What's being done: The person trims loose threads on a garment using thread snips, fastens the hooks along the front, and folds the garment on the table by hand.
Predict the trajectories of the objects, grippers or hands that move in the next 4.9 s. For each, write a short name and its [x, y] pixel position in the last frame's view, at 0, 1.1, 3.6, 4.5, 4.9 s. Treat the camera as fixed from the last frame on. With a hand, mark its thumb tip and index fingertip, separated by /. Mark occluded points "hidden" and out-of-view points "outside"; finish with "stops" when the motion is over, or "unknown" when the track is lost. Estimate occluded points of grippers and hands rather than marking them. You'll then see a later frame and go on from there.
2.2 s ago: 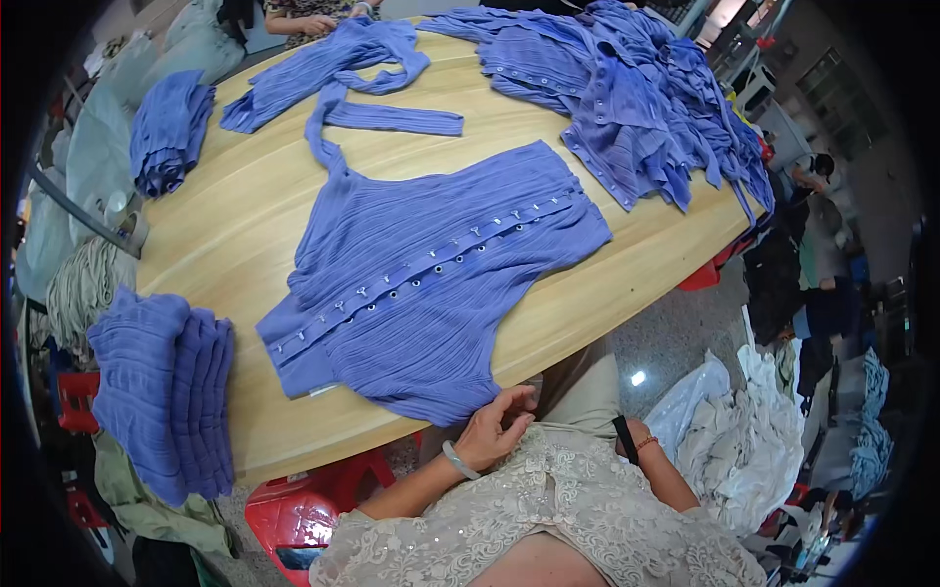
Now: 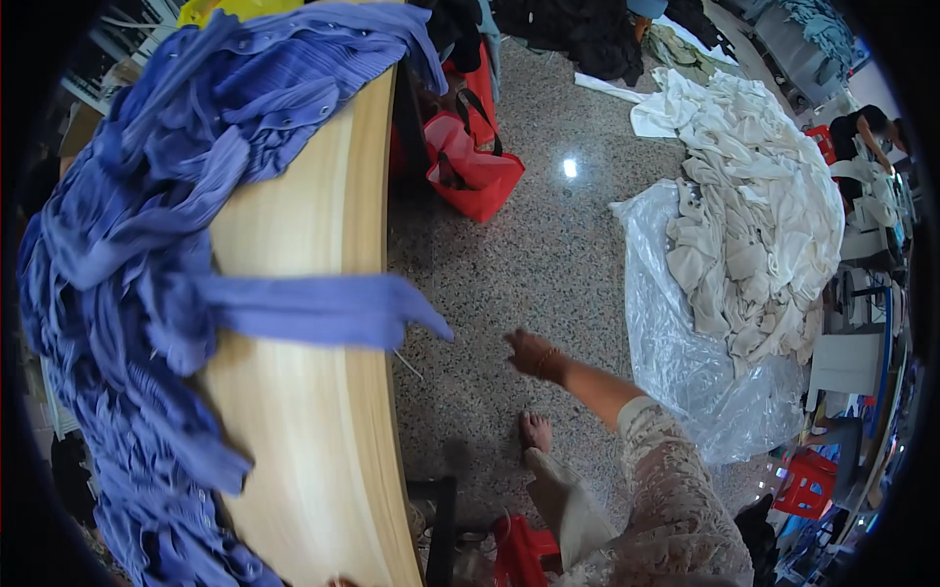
black thread snips: hidden hidden [567, 506] outside outside
red bag with black handles: [473, 169] [508, 322] [499, 509] hidden hidden
right hand: [512, 355]/[508, 334] [505, 414]/[505, 413] [575, 508]/[565, 501] outside outside

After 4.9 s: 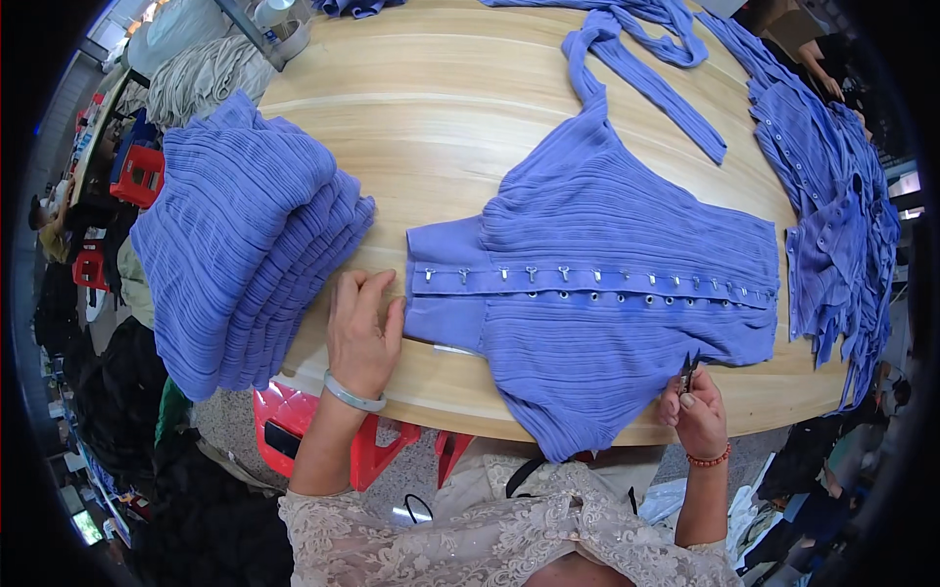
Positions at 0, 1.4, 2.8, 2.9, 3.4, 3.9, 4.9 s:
black thread snips: [689, 374] [620, 362] [434, 280] [433, 280] [444, 280] [441, 282] [614, 274]
left hand: [394, 303]/[388, 276] [407, 284]/[407, 267] [395, 294]/[398, 285] [396, 295]/[399, 286] [397, 297]/[400, 288] [400, 300]/[405, 290] [426, 359]/[415, 346]
right hand: [685, 395]/[680, 382] [619, 376]/[617, 368] [450, 298]/[452, 270] [449, 298]/[451, 270] [463, 301]/[464, 266] [460, 303]/[460, 271] [613, 291]/[621, 265]

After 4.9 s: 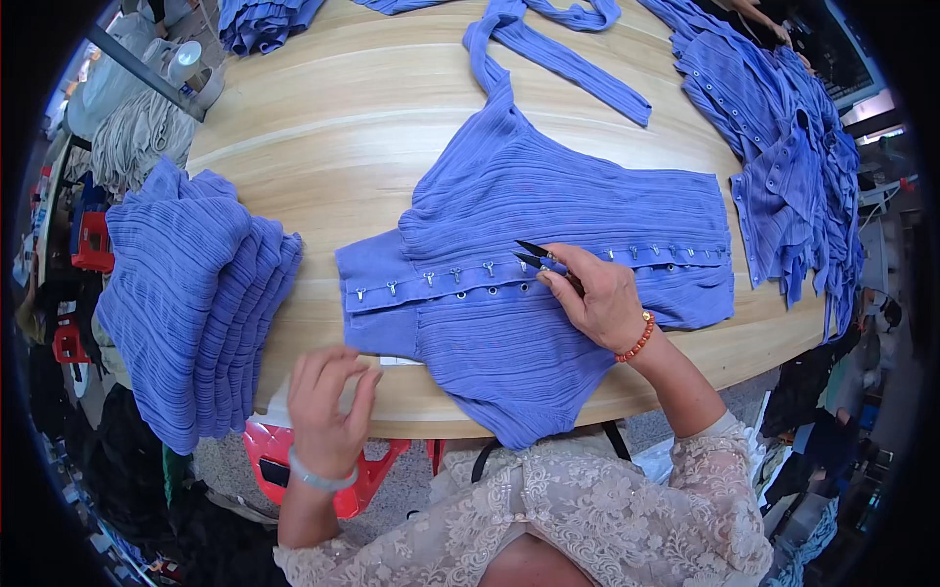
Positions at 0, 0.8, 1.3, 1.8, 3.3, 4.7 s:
purple ribbed top with front hooks: [529, 271] [529, 271] [529, 271] [529, 271] [529, 271] [565, 275]
black thread snips: [543, 260] [537, 279] [466, 280] [459, 281] [442, 289] [687, 288]
left hand: [374, 377]/[359, 368] [433, 278]/[431, 272] [425, 283]/[425, 281] [421, 290]/[423, 287] [410, 306]/[408, 307] [426, 342]/[402, 278]
right hand: [545, 276]/[550, 249] [545, 298]/[546, 268] [483, 301]/[483, 269] [474, 299]/[475, 273] [466, 308]/[464, 277] [696, 290]/[695, 257]

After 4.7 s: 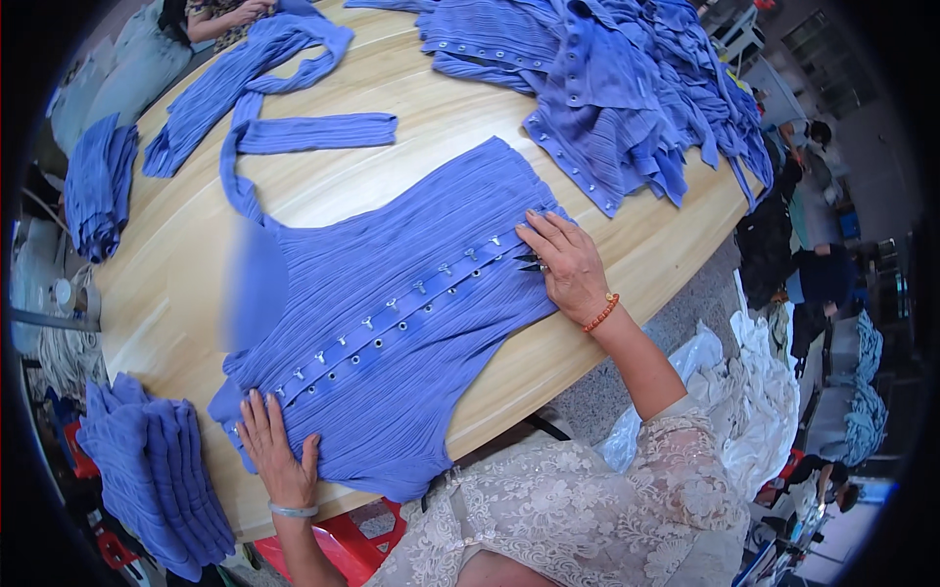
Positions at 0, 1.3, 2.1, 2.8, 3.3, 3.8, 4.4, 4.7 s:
purple ribbed top with front hooks: [399, 320] [432, 309] [440, 307] [449, 301] [455, 300] [463, 298] [472, 291] [425, 316]
black thread snips: [532, 263] [592, 254] [576, 254] [573, 264] [571, 265] [573, 264] [625, 260] [610, 287]
left hand: [314, 434]/[267, 395] [417, 480]/[422, 469] [422, 367]/[433, 330] [512, 193]/[520, 189] [513, 177]/[522, 169] [528, 194]/[538, 189] [500, 378]/[502, 337] [436, 441]/[425, 415]
right hand: [546, 257]/[521, 229] [583, 263]/[588, 256] [560, 267]/[570, 256] [565, 276]/[566, 262] [564, 278]/[565, 263] [566, 275]/[570, 264] [609, 265]/[606, 263] [590, 300]/[593, 293]

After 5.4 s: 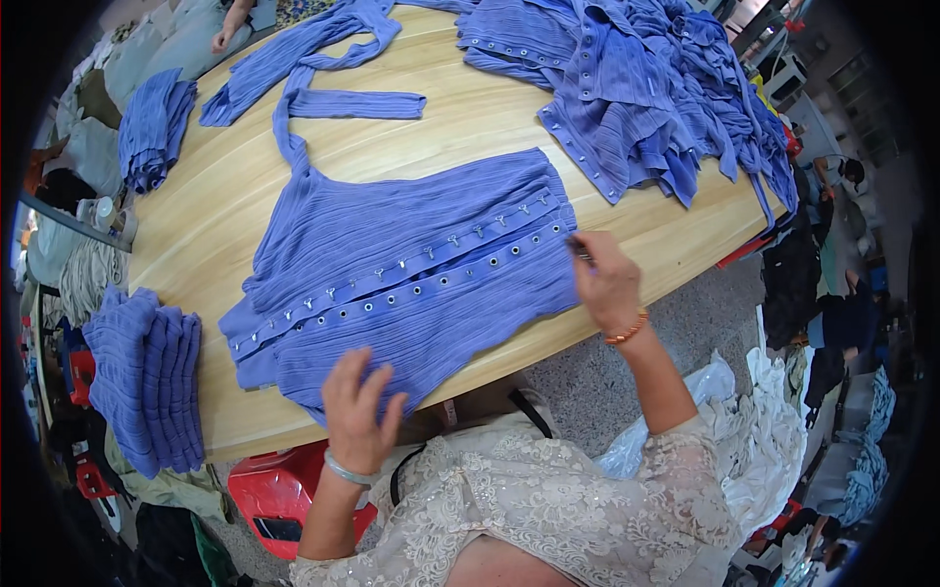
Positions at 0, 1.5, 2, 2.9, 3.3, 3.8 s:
purple ribbed top with front hooks: [408, 279] [408, 279] [383, 294] [381, 306] [378, 308] [388, 309]
black thread snips: [582, 249] [659, 213] [666, 230] stops
left hand: [399, 399]/[385, 369] [309, 413]/[278, 389] [255, 368]/[239, 357] [263, 401]/[259, 394] [245, 377]/[245, 367] [257, 363]/[240, 350]
right hand: [576, 251]/[577, 237] [659, 219]/[659, 205] [404, 299]/[395, 293] [266, 371]/[259, 360] [273, 393]/[265, 385] [279, 398]/[270, 392]

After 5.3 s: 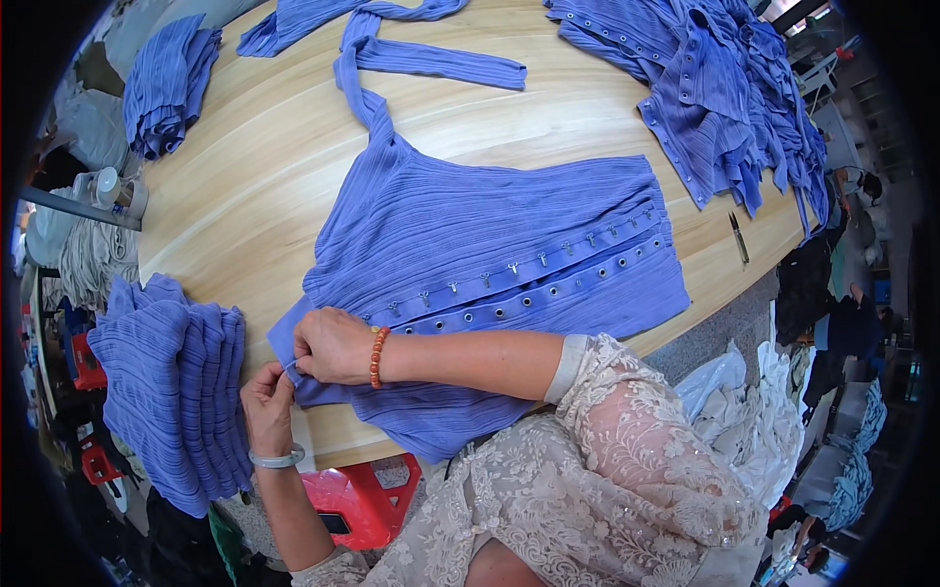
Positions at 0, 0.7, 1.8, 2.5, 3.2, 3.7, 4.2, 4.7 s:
purple ribbed top with front hooks: [492, 293] [491, 293] [463, 303] [459, 307] [465, 304] [475, 303] stops
black thread snips: [739, 238] [739, 238] [739, 238] [739, 238] [739, 238] [739, 238] [734, 226] [721, 194]
left hand: [292, 369]/[296, 366] [291, 373]/[296, 371] [303, 367]/[307, 368] [301, 369]/[304, 369] [288, 357]/[278, 342] [327, 352]/[325, 338] [345, 343]/[339, 329] [391, 316]/[400, 296]
right hand: [304, 364]/[311, 359] [303, 368]/[313, 361] [313, 359]/[323, 360] [307, 355]/[320, 359] [350, 397]/[321, 372] [721, 239]/[732, 225] [735, 231]/[737, 226] [728, 206]/[721, 195]

